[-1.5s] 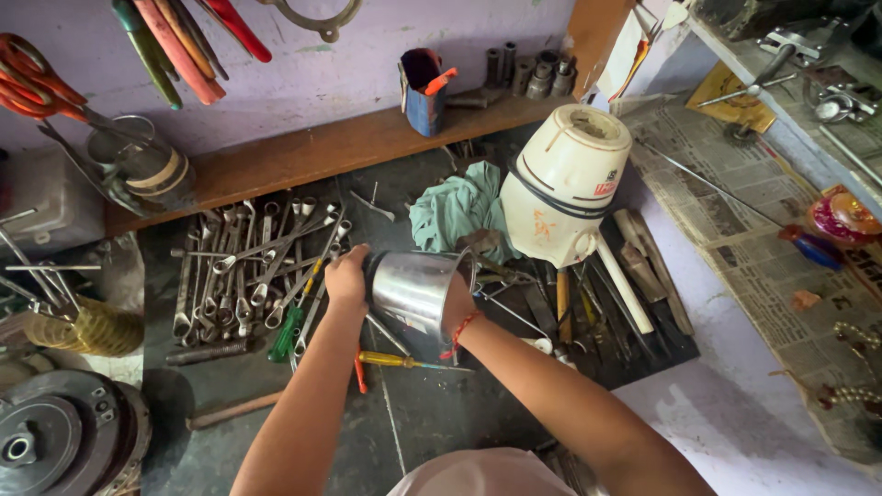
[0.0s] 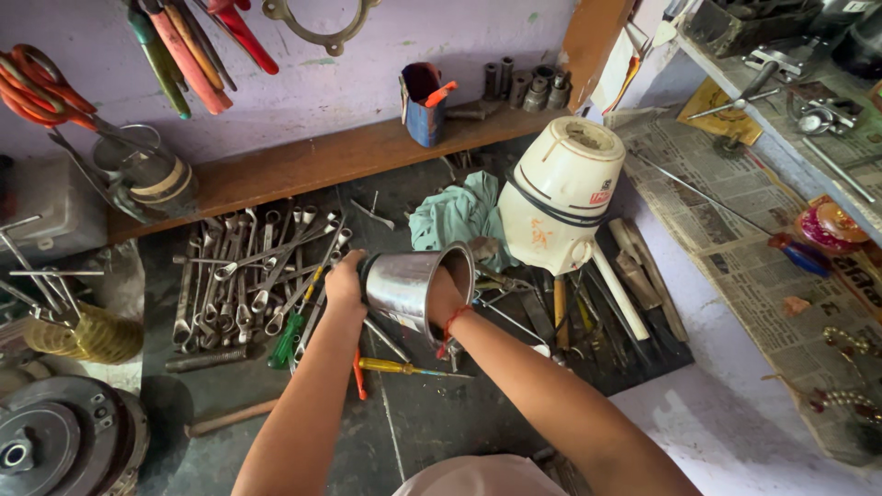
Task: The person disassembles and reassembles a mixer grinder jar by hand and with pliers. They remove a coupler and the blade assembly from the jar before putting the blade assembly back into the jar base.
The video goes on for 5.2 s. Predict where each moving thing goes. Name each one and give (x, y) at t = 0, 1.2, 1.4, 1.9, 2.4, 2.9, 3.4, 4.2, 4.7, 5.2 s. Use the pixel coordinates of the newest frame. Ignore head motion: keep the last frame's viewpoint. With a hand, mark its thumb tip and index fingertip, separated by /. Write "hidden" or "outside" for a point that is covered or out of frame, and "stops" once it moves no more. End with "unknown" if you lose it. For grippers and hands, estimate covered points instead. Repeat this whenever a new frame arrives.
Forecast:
stainless steel mixer jar: (418, 289) (442, 298) (442, 292) (438, 288) (428, 286) (424, 285) (428, 288) (410, 274) (402, 273) (403, 274)
metal mixer blade: hidden hidden hidden hidden hidden hidden hidden (424, 269) (444, 243) (462, 238)
left hand: (358, 251)/(364, 254) (430, 258)/(430, 244) (448, 262)/(452, 244) (429, 242)/(437, 247) (412, 239)/(419, 245) (406, 238)/(409, 239) (408, 236)/(408, 236) (390, 228)/(394, 231) (379, 229)/(378, 231) (379, 235)/(376, 236)
right hand: (393, 286)/(385, 276) (410, 289)/(414, 275) (413, 285)/(424, 274) (414, 289)/(415, 275) (412, 291)/(418, 292) (405, 287)/(406, 276) (401, 285)/(401, 276) (427, 262)/(426, 271) (456, 245)/(446, 243) (475, 247)/(469, 237)

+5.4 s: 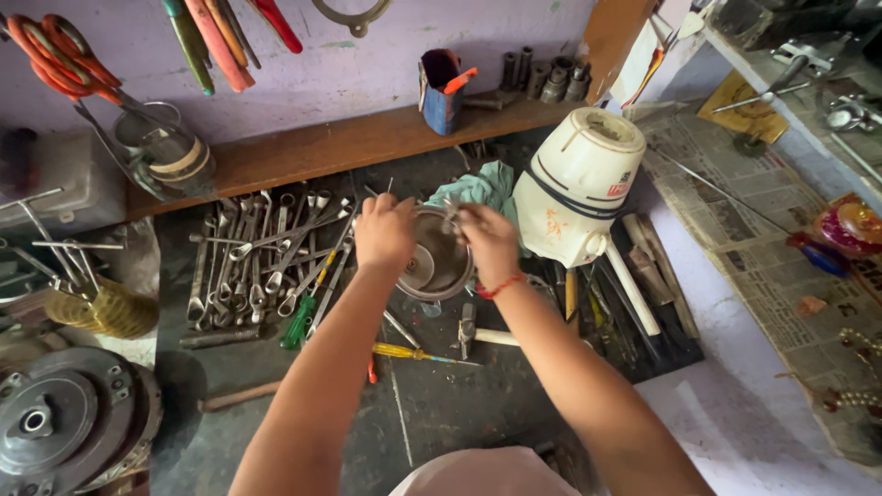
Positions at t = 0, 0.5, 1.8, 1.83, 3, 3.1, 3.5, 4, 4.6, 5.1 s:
stainless steel mixer jar: (430, 256) (411, 249) (411, 249) (411, 249) (411, 249) (411, 249) (415, 247) (394, 244) (410, 262) (422, 260)
metal mixer blade: (453, 218) (416, 197) (402, 198) (402, 198) (420, 194) (431, 192) (442, 192) (456, 212) hidden hidden
left hand: (409, 218)/(415, 200) (409, 214)/(408, 164) (406, 211)/(397, 186) (406, 212)/(397, 186) (407, 228)/(394, 180) (404, 229)/(400, 191) (403, 230)/(407, 212) (397, 253)/(408, 234) (395, 226)/(398, 213) (402, 229)/(405, 215)
right hand: (464, 218)/(458, 211) (426, 201)/(425, 193) (413, 198)/(415, 192) (414, 198)/(414, 192) (431, 198)/(431, 193) (437, 196)/(437, 191) (447, 195)/(446, 189) (458, 211)/(456, 209) (426, 232)/(426, 229) (412, 259)/(412, 262)

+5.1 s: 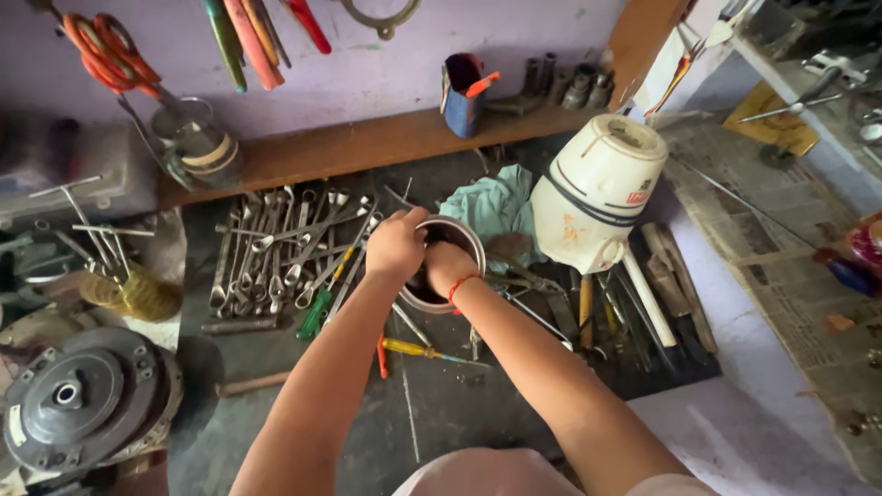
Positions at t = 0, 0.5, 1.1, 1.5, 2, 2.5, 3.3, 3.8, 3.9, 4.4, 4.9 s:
stainless steel mixer jar: (440, 265) (440, 264) (444, 270) (445, 273) (431, 268) (429, 244) (431, 230) (391, 252) (405, 254) (412, 264) (412, 264)
round dark jar base with shaft and coupler: hidden hidden hidden hidden hidden hidden hidden (490, 236) (503, 226) (469, 224) (412, 240)
left hand: (420, 232)/(423, 219) (424, 234)/(427, 221) (425, 238)/(427, 227) (422, 241)/(429, 229) (407, 240)/(405, 231) (416, 209)/(405, 203) (416, 194)/(413, 184) (369, 235)/(361, 221) (379, 241)/(372, 229) (418, 243)/(401, 198) (430, 275)/(411, 216)
right hand: (427, 262)/(427, 265) (428, 260)/(428, 261) (432, 266)/(430, 269) (429, 266)/(424, 262) (483, 232)/(476, 231) (463, 274)/(455, 266) (466, 250)/(458, 255) (514, 235)/(507, 233) (525, 231)/(518, 226) (503, 214)/(480, 211) (437, 215)/(415, 232)

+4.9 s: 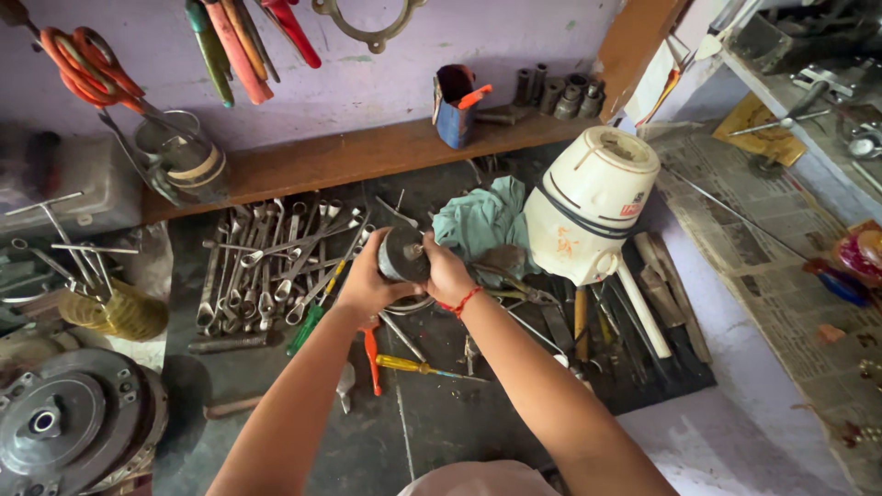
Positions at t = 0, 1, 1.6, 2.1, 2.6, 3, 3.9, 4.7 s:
round dark jar base with shaft and coupler: (404, 256) (389, 252) (394, 247) (394, 246) (396, 247) (396, 247) (405, 258) (431, 262)
left hand: (422, 292)/(402, 233) (401, 288)/(391, 233) (404, 285)/(394, 228) (405, 282)/(394, 224) (405, 283)/(392, 226) (408, 287)/(396, 227) (406, 297)/(406, 237) (439, 303)/(441, 232)
right hand: (428, 231)/(406, 247) (410, 258)/(408, 242) (414, 254)/(415, 241) (418, 250)/(414, 236) (429, 243)/(426, 227) (421, 249)/(420, 233) (426, 262)/(425, 255) (446, 255)/(431, 246)

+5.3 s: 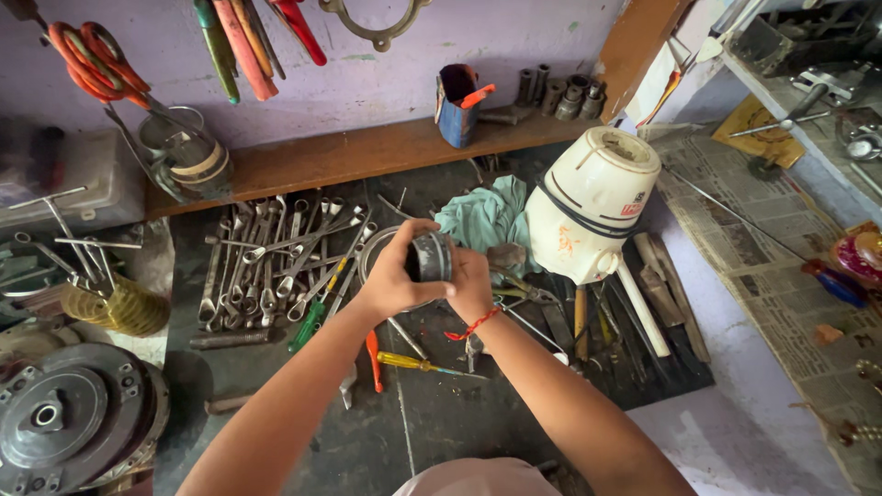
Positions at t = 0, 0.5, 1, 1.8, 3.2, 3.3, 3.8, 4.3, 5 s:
stainless steel mixer jar: (386, 259) (386, 259) (386, 259) (386, 259) (386, 259) (386, 259) (386, 259) (386, 259) (408, 266)
round dark jar base with shaft and coupler: (430, 259) (407, 251) (404, 252) (409, 263) (412, 261) (407, 258) (417, 244) (416, 239) (365, 233)
left hand: (452, 294)/(438, 228) (393, 244)/(412, 216) (415, 254)/(414, 221) (411, 261)/(432, 235) (424, 268)/(431, 237) (425, 270)/(428, 233) (436, 268)/(433, 225) (434, 254)/(431, 224) (380, 233)/(372, 212)
right hand: (445, 243)/(435, 266) (433, 251)/(430, 243) (432, 256)/(430, 254) (426, 276)/(443, 273) (442, 279)/(437, 264) (440, 278)/(442, 278) (448, 253)/(447, 272) (452, 253)/(446, 271) (430, 265)/(449, 252)

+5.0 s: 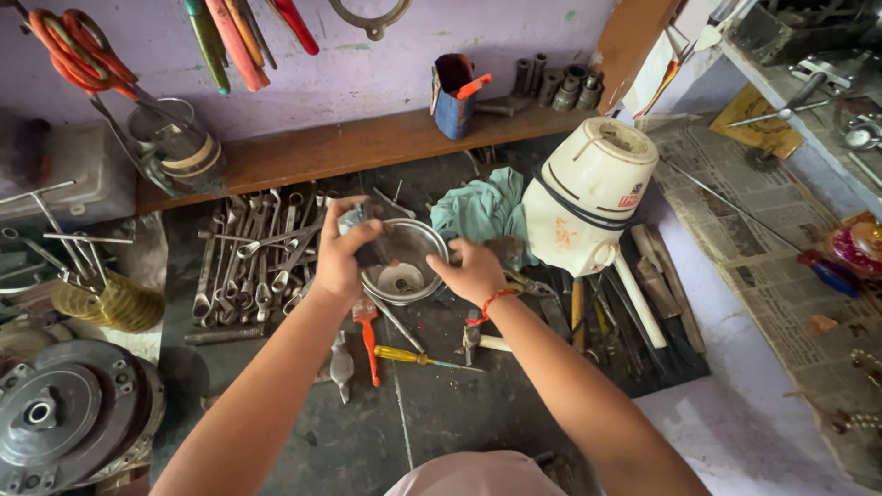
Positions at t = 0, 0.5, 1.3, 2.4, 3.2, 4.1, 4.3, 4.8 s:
stainless steel mixer jar: (404, 262) (427, 302) (419, 277) (436, 257) (435, 274) (435, 251) (427, 263) (422, 265)
round dark jar base with shaft and coupler: (361, 227) (325, 246) (363, 259) (361, 277) (368, 297) (385, 309) stops
left hand: (376, 227)/(368, 206) (332, 233)/(321, 220) (343, 253)/(348, 225) (348, 260)/(381, 242) (359, 277)/(357, 270) (351, 237)/(361, 230) (386, 244)/(399, 229) (390, 277)/(402, 245)
right hand: (427, 259)/(447, 246) (453, 289)/(459, 280) (453, 277)/(462, 286) (490, 241)/(490, 244) (474, 268)/(486, 268) (473, 253)/(486, 259) (465, 263)/(481, 267) (462, 265)/(474, 268)

